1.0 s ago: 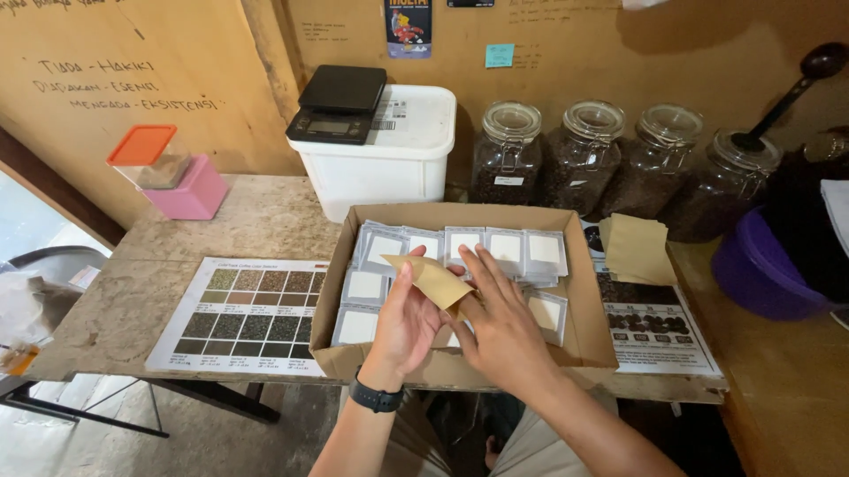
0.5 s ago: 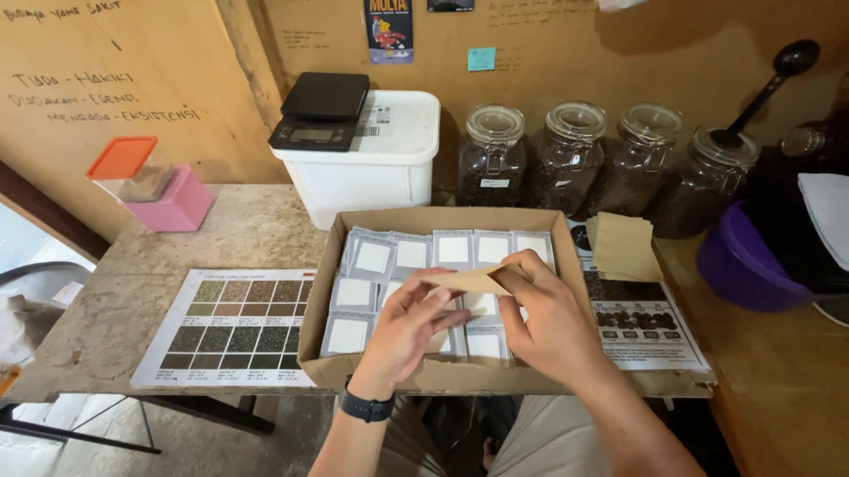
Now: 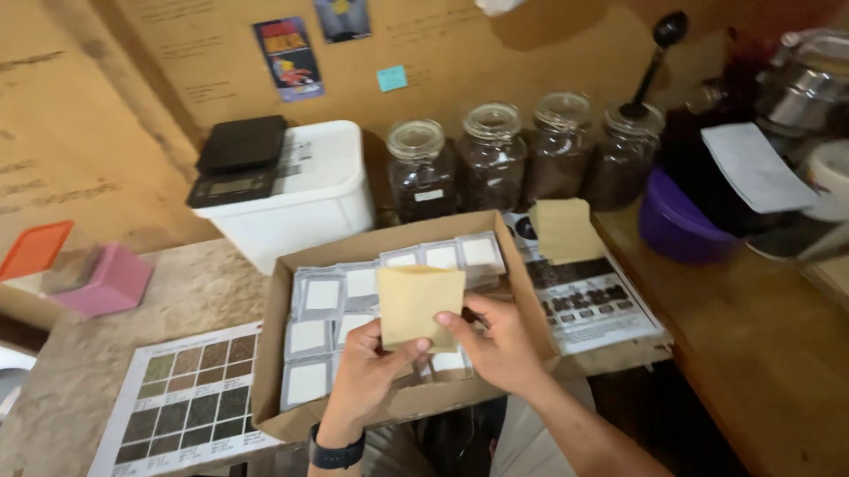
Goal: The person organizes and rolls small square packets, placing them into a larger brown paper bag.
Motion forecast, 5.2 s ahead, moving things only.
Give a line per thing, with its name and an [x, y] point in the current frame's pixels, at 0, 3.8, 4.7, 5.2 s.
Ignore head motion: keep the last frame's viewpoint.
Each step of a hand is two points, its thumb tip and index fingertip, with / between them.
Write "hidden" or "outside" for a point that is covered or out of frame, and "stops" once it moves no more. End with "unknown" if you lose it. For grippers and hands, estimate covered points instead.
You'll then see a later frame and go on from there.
brown paper pouch: [421, 306] outside hidden hidden
brown paper pouch: [565, 229] [565, 229] [565, 218] [558, 213]
left hand: [425, 343]/[425, 332] [439, 370]/[425, 340] [457, 354]/[453, 331] [458, 358]/[451, 336]
right hand: [442, 315]/[434, 298] outside [595, 264]/[578, 253] [588, 229]/[591, 227]

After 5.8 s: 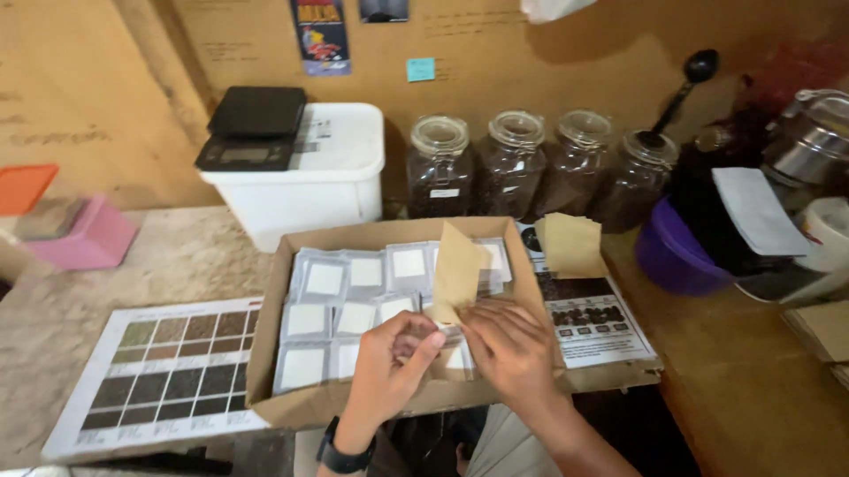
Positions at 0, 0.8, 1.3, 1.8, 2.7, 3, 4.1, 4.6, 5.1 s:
brown paper pouch: [456, 270] [454, 283] [444, 285] [425, 282] [431, 297] [413, 335] [413, 342] [396, 322] [392, 324]
left hand: [443, 334]/[439, 337] [433, 337]/[436, 331] [421, 336]/[417, 349] [425, 333]/[438, 326] [432, 353]/[421, 306] [392, 325]/[395, 283] [377, 323]/[384, 279] [361, 308]/[371, 282] [357, 307]/[370, 279]
right hand: [458, 323]/[458, 317] [446, 338]/[447, 331] [435, 343]/[444, 333] [458, 329]/[451, 330] [446, 344]/[437, 328] [454, 351]/[433, 334] [448, 354]/[455, 378] [442, 358]/[443, 340] [428, 373]/[430, 347]

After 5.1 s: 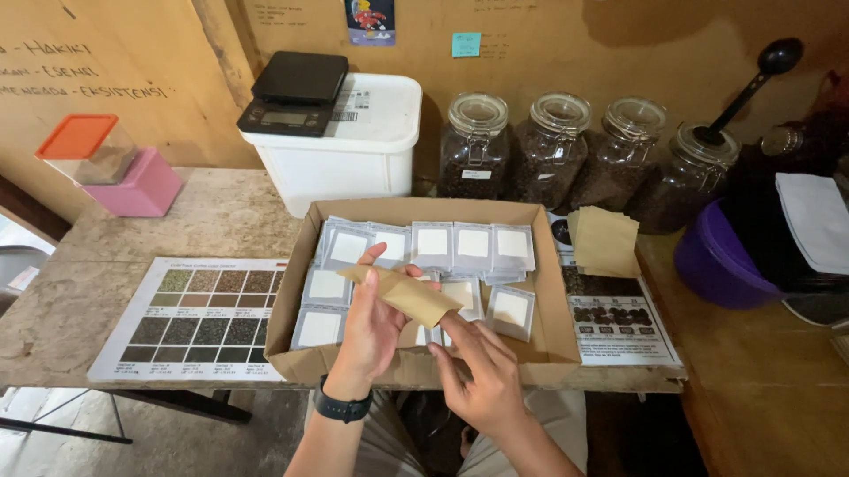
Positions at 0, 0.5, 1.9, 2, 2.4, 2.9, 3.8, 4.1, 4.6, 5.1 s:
brown paper pouch: [405, 294] [410, 309] [435, 309] [437, 310] [455, 296] [446, 294] [391, 284] stops
white square drip coffee packet: [511, 309] [511, 309] [511, 309] [511, 309] [511, 309] [511, 309] [494, 308] [493, 309] [496, 308] [485, 293]
left hand: [371, 272]/[388, 248] [392, 287]/[402, 249] [378, 267]/[414, 281] [378, 268]/[413, 283] [392, 274]/[412, 257] [412, 292]/[406, 240] [349, 266]/[370, 251] stops
right hand: [434, 344]/[438, 319] [435, 357]/[431, 349] [432, 358]/[438, 321] [435, 359]/[442, 320] [440, 350]/[456, 304] [421, 363]/[442, 315] [502, 318]/[498, 312] [508, 339]/[502, 311] [508, 327]/[519, 321] [505, 297]/[501, 285]

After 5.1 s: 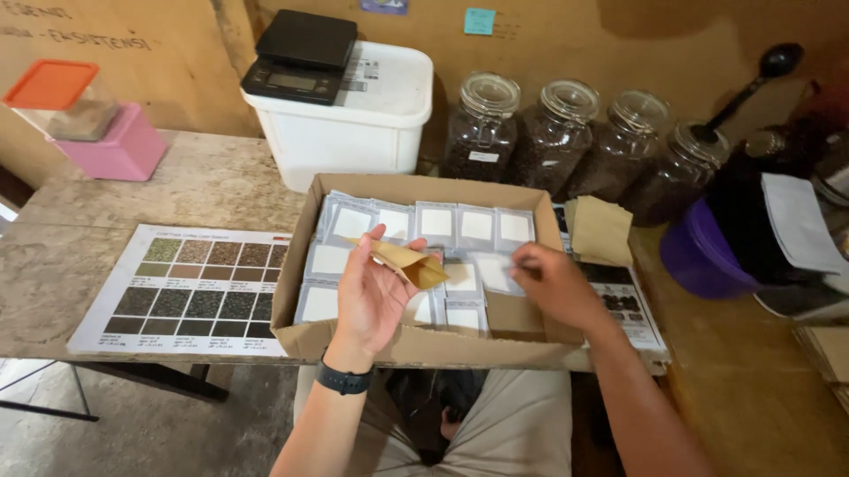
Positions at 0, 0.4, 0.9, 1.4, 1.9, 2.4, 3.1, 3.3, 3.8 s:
white square drip coffee packet: [499, 273] [513, 246] [509, 259] [462, 274] [458, 273] [457, 271] [441, 275] hidden hidden
left hand: [361, 240]/[380, 228] [363, 241]/[380, 227] [361, 239]/[381, 226] [370, 239]/[383, 224] [373, 242]/[378, 222] [382, 245]/[373, 218] [373, 243]/[378, 216] [382, 248]/[384, 217] [397, 251]/[409, 225]
right hand: [515, 277]/[511, 266] [539, 258]/[535, 252] [535, 274]/[534, 251] [496, 288]/[482, 270] [496, 287]/[476, 270] [488, 279]/[469, 266] [460, 285]/[454, 272] [435, 298]/[438, 273] [431, 303]/[429, 269]

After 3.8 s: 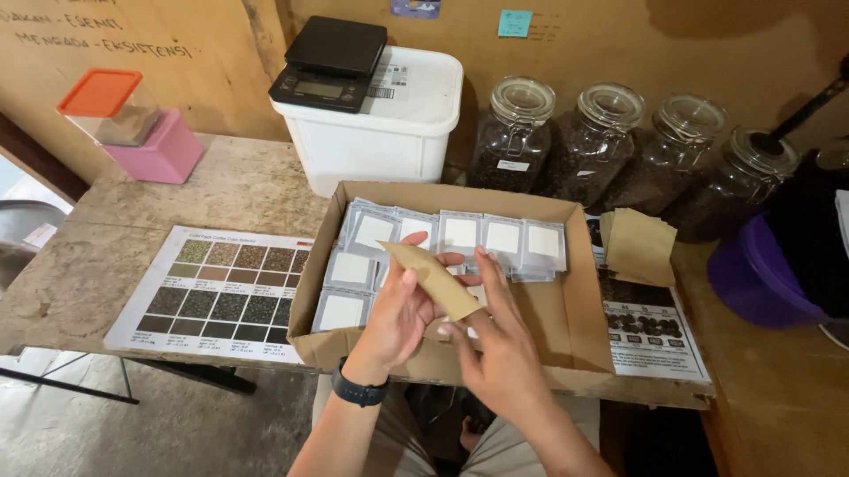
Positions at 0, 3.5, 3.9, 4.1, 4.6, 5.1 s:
brown paper pouch: [434, 278] outside outside outside hidden hidden
right hand: [447, 326]/[447, 288] outside outside outside [655, 283]/[649, 253] [657, 287]/[643, 277]

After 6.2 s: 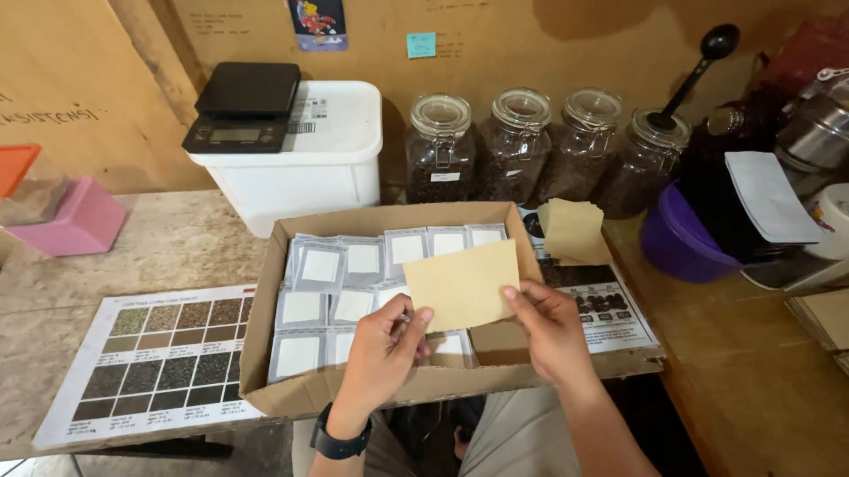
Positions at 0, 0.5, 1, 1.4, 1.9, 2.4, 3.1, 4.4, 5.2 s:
brown paper pouch: [463, 285] [459, 285] [473, 270] [478, 265] [478, 268] [459, 268] [451, 274] [425, 299] [428, 317]
left hand: [428, 314]/[417, 337] [440, 306]/[424, 298] [458, 300]/[456, 317] [447, 296]/[452, 299] [462, 309]/[448, 286] [467, 307]/[446, 291] [478, 321]/[466, 304] [471, 317]/[471, 311] [400, 308]/[422, 281]
right hand: [509, 290]/[498, 285] [490, 307]/[494, 307] [468, 326]/[476, 301] [475, 315]/[502, 278] [482, 306]/[507, 266] [469, 324]/[477, 294] [475, 335]/[477, 310] [487, 318]/[474, 306] [479, 363]/[468, 358]

